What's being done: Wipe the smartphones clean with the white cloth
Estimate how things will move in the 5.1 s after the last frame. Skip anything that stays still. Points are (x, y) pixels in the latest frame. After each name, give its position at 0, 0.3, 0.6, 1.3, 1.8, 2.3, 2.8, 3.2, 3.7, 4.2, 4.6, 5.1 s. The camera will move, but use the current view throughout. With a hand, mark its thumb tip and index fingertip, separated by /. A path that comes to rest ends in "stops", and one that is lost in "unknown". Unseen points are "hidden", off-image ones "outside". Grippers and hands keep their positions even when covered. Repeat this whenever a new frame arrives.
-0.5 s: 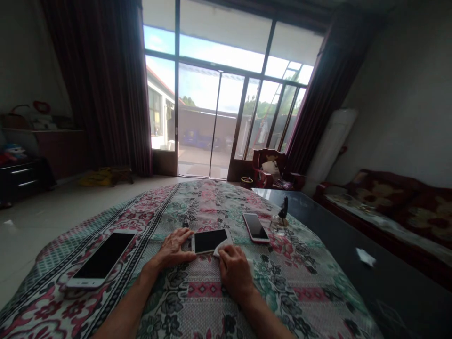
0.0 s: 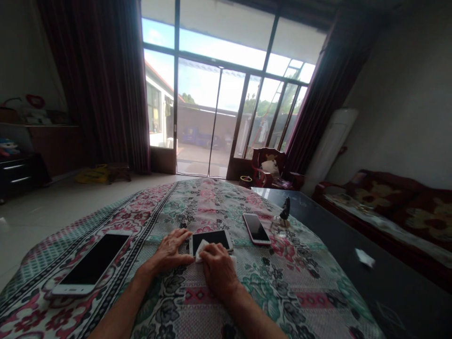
white smartphone: (210, 242) (209, 243) (210, 242) (207, 243) (207, 244) (207, 247) (210, 255) stops
white cloth: (201, 250) (227, 244) (202, 243) (212, 234) (205, 235) (223, 238) (214, 235) (213, 238) (213, 236) (205, 236) (203, 237) (200, 241)
left hand: (191, 258)/(191, 233) (191, 258)/(191, 234) (190, 259)/(191, 234) (190, 258)/(191, 234) (190, 258)/(191, 235) (189, 243)/(189, 235) (200, 257)/(194, 234) (205, 284)/(191, 237) (203, 283)/(199, 237) (202, 283)/(201, 237) (202, 281)/(197, 236) (201, 281)/(193, 235)
right hand: (205, 258)/(199, 258) (230, 250)/(223, 251) (205, 249)/(201, 255) (215, 241)/(208, 238) (210, 241)/(203, 237) (227, 236)/(224, 241) (218, 238)/(212, 240) (216, 239)/(213, 241) (216, 236)/(212, 242) (208, 238)/(203, 242) (207, 240)/(201, 244) (205, 245)/(198, 250)

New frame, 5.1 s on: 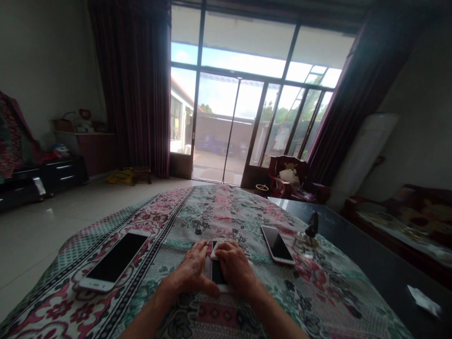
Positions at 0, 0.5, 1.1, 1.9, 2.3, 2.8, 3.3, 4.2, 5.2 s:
white smartphone: (221, 266) (222, 267) (222, 267) (224, 264) (225, 263) (223, 261) (223, 262) (222, 255) (222, 255)
white cloth: (215, 251) (212, 242) (214, 238) (235, 236) (237, 246) (239, 274) (237, 261) (249, 239) (247, 252)
right hand: (220, 256)/(213, 261) (216, 243)/(212, 248) (220, 239)/(216, 244) (238, 239)/(233, 243) (240, 254)/(233, 258) (245, 287)/(235, 288) (241, 267)/(234, 269) (248, 238)/(248, 247) (250, 256)/(245, 261)

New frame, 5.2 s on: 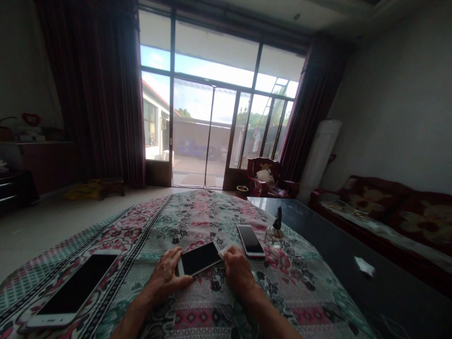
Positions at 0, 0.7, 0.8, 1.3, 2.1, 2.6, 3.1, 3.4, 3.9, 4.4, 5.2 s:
white cloth: (223, 252) (218, 246) (220, 251) (197, 250) (212, 246) (190, 251) (210, 247) (186, 257) (217, 247) (192, 256) (200, 256)
left hand: (189, 277)/(185, 252) (187, 279)/(184, 251) (187, 279)/(184, 251) (186, 280)/(185, 251) (179, 280)/(180, 254) (184, 279)/(185, 255) stops
right hand: (226, 255)/(222, 261) (221, 249)/(216, 255) (224, 255)/(218, 260) (200, 256)/(195, 259) (215, 250)/(210, 252) (191, 263)/(186, 263) (212, 253)/(208, 252) (189, 268)/(185, 267) (219, 251)/(214, 250) (197, 261)/(191, 261) (206, 263)/(199, 263)

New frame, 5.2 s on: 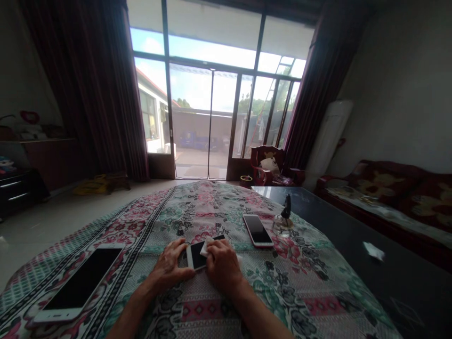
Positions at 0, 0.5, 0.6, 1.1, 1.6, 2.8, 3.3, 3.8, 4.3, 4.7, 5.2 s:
white cloth: (206, 248) (198, 251) (196, 253) (221, 239) (199, 244) (221, 235) (199, 245) (206, 242) (218, 237) (200, 245) (221, 233)
right hand: (211, 254)/(205, 254) (206, 262)/(200, 263) (203, 265)/(197, 266) (226, 243)/(221, 243) (203, 251)/(197, 249) (223, 239)/(219, 237) (202, 252)/(196, 249) (208, 250)/(203, 244) (221, 242)/(216, 241) (204, 257)/(197, 252) (221, 241)/(217, 235)

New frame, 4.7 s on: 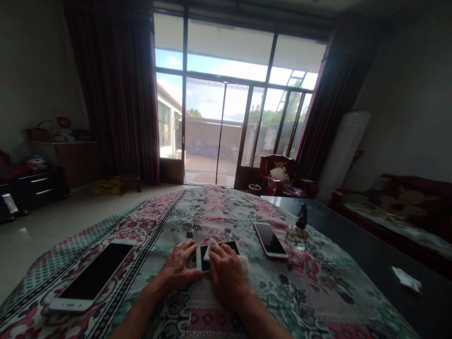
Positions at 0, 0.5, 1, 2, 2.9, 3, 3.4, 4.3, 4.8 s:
white cloth: (210, 250) (231, 239) (215, 253) (228, 241) (227, 242) (217, 246) (218, 246) (230, 244) (230, 241)
right hand: (213, 262)/(206, 257) (232, 247)/(227, 241) (221, 257)/(216, 261) (228, 244)/(224, 244) (226, 248)/(224, 244) (217, 253)/(215, 247) (221, 252)/(216, 253) (233, 247)/(228, 247) (235, 241)/(229, 243)

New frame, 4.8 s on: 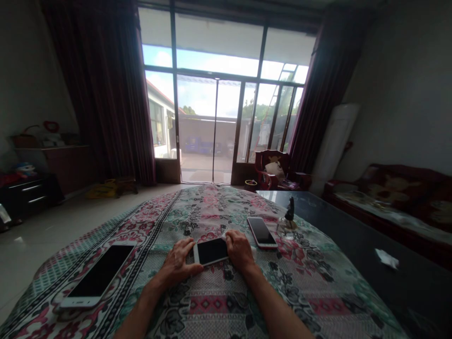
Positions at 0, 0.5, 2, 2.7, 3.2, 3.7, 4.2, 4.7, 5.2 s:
white smartphone: (213, 250) (213, 251) (214, 256) (215, 258) (216, 259) (217, 258) stops
white cloth: (225, 235) (230, 241) (229, 242) (213, 252) (234, 243) (217, 249) (223, 242) (228, 263) (210, 245)
right hand: (230, 236)/(224, 237) (233, 244)/(227, 242) (233, 247)/(227, 248) (212, 279)/(208, 265) (236, 249)/(230, 243) (216, 270)/(211, 258) (224, 252)/(219, 246) (234, 280)/(223, 270) (211, 261)/(205, 252)

